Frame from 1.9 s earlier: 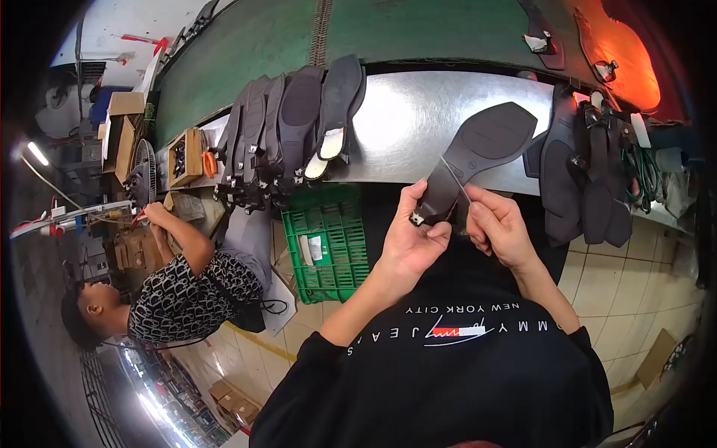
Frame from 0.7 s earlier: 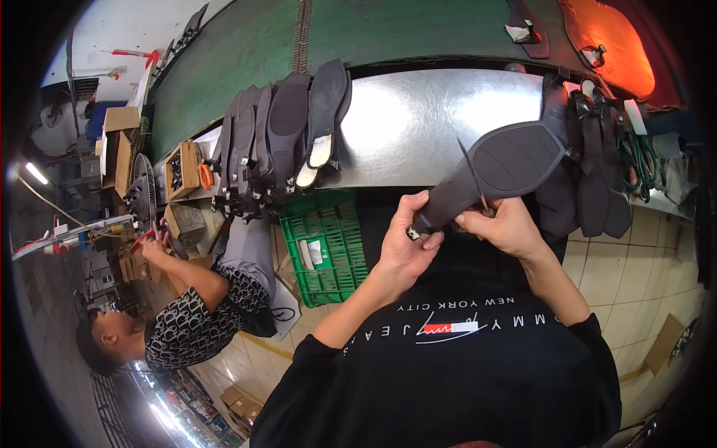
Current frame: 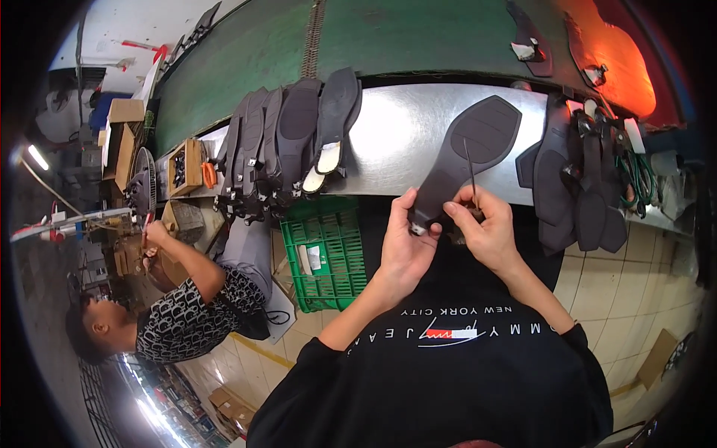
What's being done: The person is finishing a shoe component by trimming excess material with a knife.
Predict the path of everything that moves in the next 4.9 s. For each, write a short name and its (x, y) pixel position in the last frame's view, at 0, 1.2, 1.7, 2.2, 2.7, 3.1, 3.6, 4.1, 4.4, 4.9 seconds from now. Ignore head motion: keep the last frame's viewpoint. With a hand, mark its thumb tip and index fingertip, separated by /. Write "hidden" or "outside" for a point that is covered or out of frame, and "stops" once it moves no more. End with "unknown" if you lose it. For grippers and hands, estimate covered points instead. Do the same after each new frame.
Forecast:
black shoe sole with heel attached: (463, 159) (456, 201) (452, 162) (388, 144) (411, 150) (434, 154) (312, 98) (242, 135) stops
wooden-handled knife: (475, 198) (442, 230) (425, 259) (435, 221) (447, 220) (443, 221) (501, 162) (509, 148) (503, 145) (492, 134)
black shoe sole: (529, 39) (529, 39) (529, 39) (529, 39) (529, 39) (529, 39) (529, 39) (529, 39) (529, 39) (531, 23)
small black shoe heel: (524, 50) (524, 50) (524, 50) (524, 50) (524, 50) (524, 50) (524, 50) (524, 50) (524, 50) (505, 37)
left hand: (405, 188)/(420, 190) (328, 219)/(417, 205) (333, 178)/(388, 170) (356, 168)/(403, 174) (381, 159)/(422, 168) (424, 174)/(443, 176) (291, 127)/(295, 117) (228, 151)/(219, 147) (414, 78)/(405, 58) (515, 45)/(503, 39)
right hand: (455, 206)/(458, 203) (446, 236)/(442, 226) (434, 267)/(428, 262) (438, 229)/(443, 227) (442, 240)/(441, 225) (424, 232)/(415, 203) (502, 176)/(487, 151) (508, 134)/(508, 101) (495, 133)/(498, 115) (478, 133)/(484, 114)

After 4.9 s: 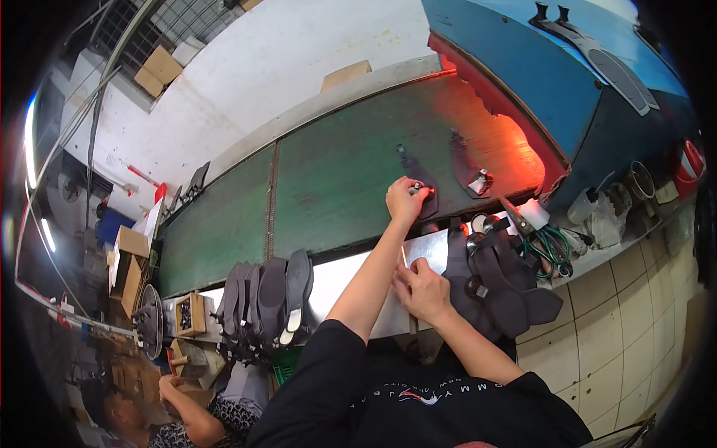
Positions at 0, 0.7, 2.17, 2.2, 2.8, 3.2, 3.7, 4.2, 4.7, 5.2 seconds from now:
black shoe sole: (417, 179) (378, 190) (369, 294) (369, 294) (371, 294) (363, 296) (362, 296) (361, 292) (396, 345) (416, 334)
small black shoe heel: (416, 188) (372, 185) (358, 288) (359, 288) (362, 291) (355, 292) (352, 293) (349, 285) (382, 337) (355, 342)
left hand: (428, 189)/(419, 186) (381, 183)/(373, 176) (373, 295)/(367, 289) (374, 295)/(368, 290) (379, 300)/(367, 297) (373, 301)/(365, 295) (373, 302)/(364, 294) (362, 289)/(358, 279) (391, 350)/(391, 330) (350, 337)/(360, 320)
right hand: (398, 282)/(401, 266) (410, 273)/(410, 258) (532, 156)/(532, 162) (532, 156)/(532, 162) (529, 162)/(527, 164) (434, 245)/(423, 219) (417, 262)/(410, 247) (427, 248)/(422, 250) (403, 308)/(383, 293) (424, 302)/(403, 307)

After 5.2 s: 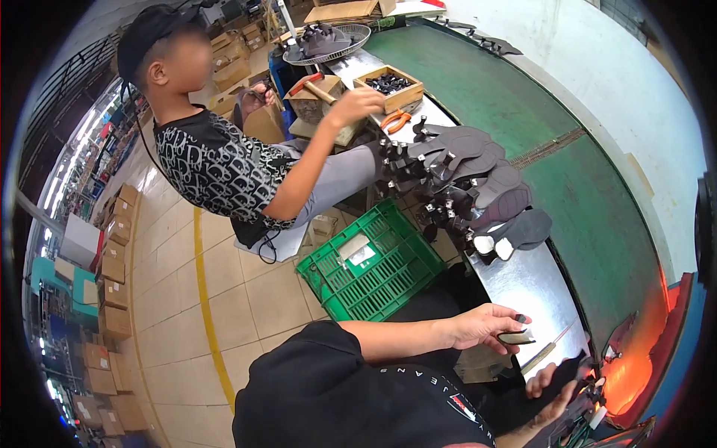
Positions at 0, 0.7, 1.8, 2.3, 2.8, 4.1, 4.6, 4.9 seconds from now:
black shoe sole: (543, 386) (525, 378) (493, 370) (492, 371) (494, 371) (486, 379) stops
small black shoe heel: (516, 334) (497, 319) (482, 343) (482, 343) (484, 345) (480, 355) (482, 352) (484, 350)
left hand: (517, 324)/(530, 323) (491, 315)/(501, 308) (473, 342)/(486, 327) (474, 345)/(487, 332) (470, 347)/(491, 332) (462, 349)/(486, 348) (470, 343)/(493, 340) (473, 345)/(496, 339)
right hand: (575, 382)/(562, 364) (517, 378)/(528, 370) (484, 381)/(502, 358) (483, 382)/(500, 357) (488, 378)/(508, 355) (477, 374)/(496, 356) (484, 369)/(487, 363) (482, 367)/(487, 362)

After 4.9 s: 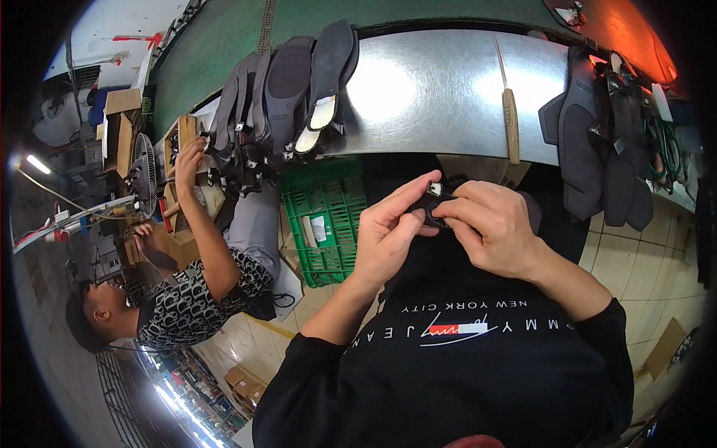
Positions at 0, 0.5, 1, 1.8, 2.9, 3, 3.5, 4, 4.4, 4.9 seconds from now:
wooden-handled knife: (509, 97) (509, 97) (509, 97) (509, 97) (509, 97) (509, 97) (509, 97) (509, 92) (442, 196) (450, 220)
black shoe sole: (476, 217) (474, 222) (476, 218) (475, 217) (478, 235) (481, 234) (386, 116) (415, 121) (435, 109) (450, 139)
small black shoe heel: (435, 203) (432, 199) (434, 197) (430, 214) (431, 236) (432, 235) (337, 189) (402, 176) (407, 187) (403, 201)
left hand: (419, 211)/(433, 177) (422, 208)/(436, 177) (422, 202)/(439, 176) (415, 203)/(435, 186) (432, 221)/(441, 223) (435, 223)/(442, 224) (325, 169)/(333, 155) (389, 152)/(397, 152) (394, 148)/(417, 150) (357, 170)/(407, 168)
right hand: (455, 219)/(450, 212) (456, 234)/(448, 217) (457, 228)/(452, 214) (461, 219)/(460, 203) (454, 234)/(463, 223) (456, 234)/(466, 228) (521, 45)/(515, 6) (520, 93)/(510, 61) (455, 201)/(439, 155) (454, 222)/(442, 175)

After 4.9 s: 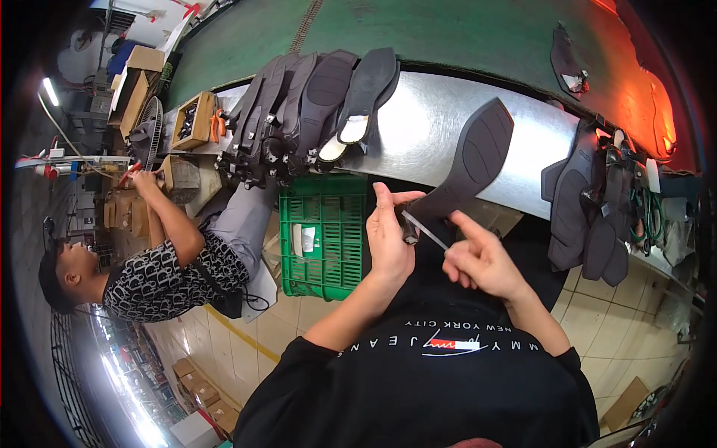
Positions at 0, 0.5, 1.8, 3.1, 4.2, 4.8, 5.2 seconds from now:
wooden-handled knife: (448, 250) (462, 236) (424, 263) (482, 137) (498, 140) (499, 141) (516, 142)
black shoe sole: (463, 179) (459, 182) (396, 125) (437, 160) (465, 159) (447, 161) (443, 168)
small black shoe heel: (410, 225) (403, 221) (416, 200) (426, 223) (456, 225) (435, 221) (433, 224)
left hand: (375, 189)/(419, 197) (359, 190)/(417, 202) (375, 153)/(422, 177) (404, 175)/(442, 192) (439, 189)/(472, 194) (417, 185)/(454, 196) (411, 184)/(450, 204)
right hand: (452, 252)/(447, 210) (466, 233)/(440, 221) (434, 263)/(431, 261) (492, 139)/(484, 119) (507, 140)/(496, 125) (506, 132)/(491, 122) (524, 121)/(509, 117)

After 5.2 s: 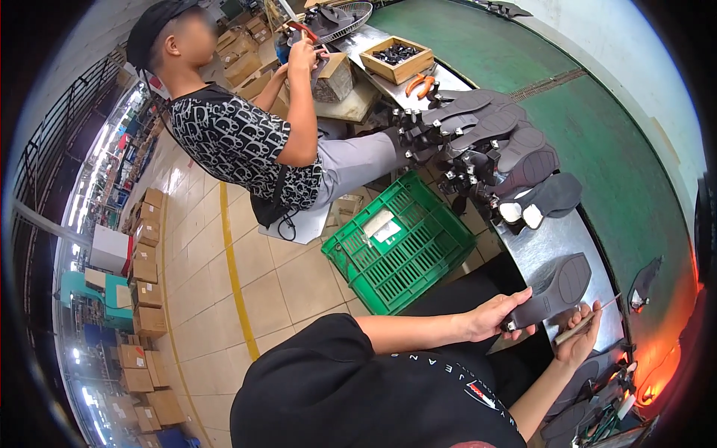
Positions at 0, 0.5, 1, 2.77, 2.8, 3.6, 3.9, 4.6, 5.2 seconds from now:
wooden-handled knife: (588, 319) (584, 319) (598, 317) hidden hidden (529, 314) (538, 318) (553, 337) (584, 362)
black shoe sole: (551, 297) (575, 288) (545, 267) hidden hidden (554, 229) (559, 231) (567, 288) (510, 87)
small black shoe heel: (512, 321) (539, 317) (557, 344) hidden hidden (551, 298) (556, 306) (535, 323) hidden
left hand: (526, 286)/(532, 319) (552, 285)/(558, 312) (547, 345)/(576, 316) unknown

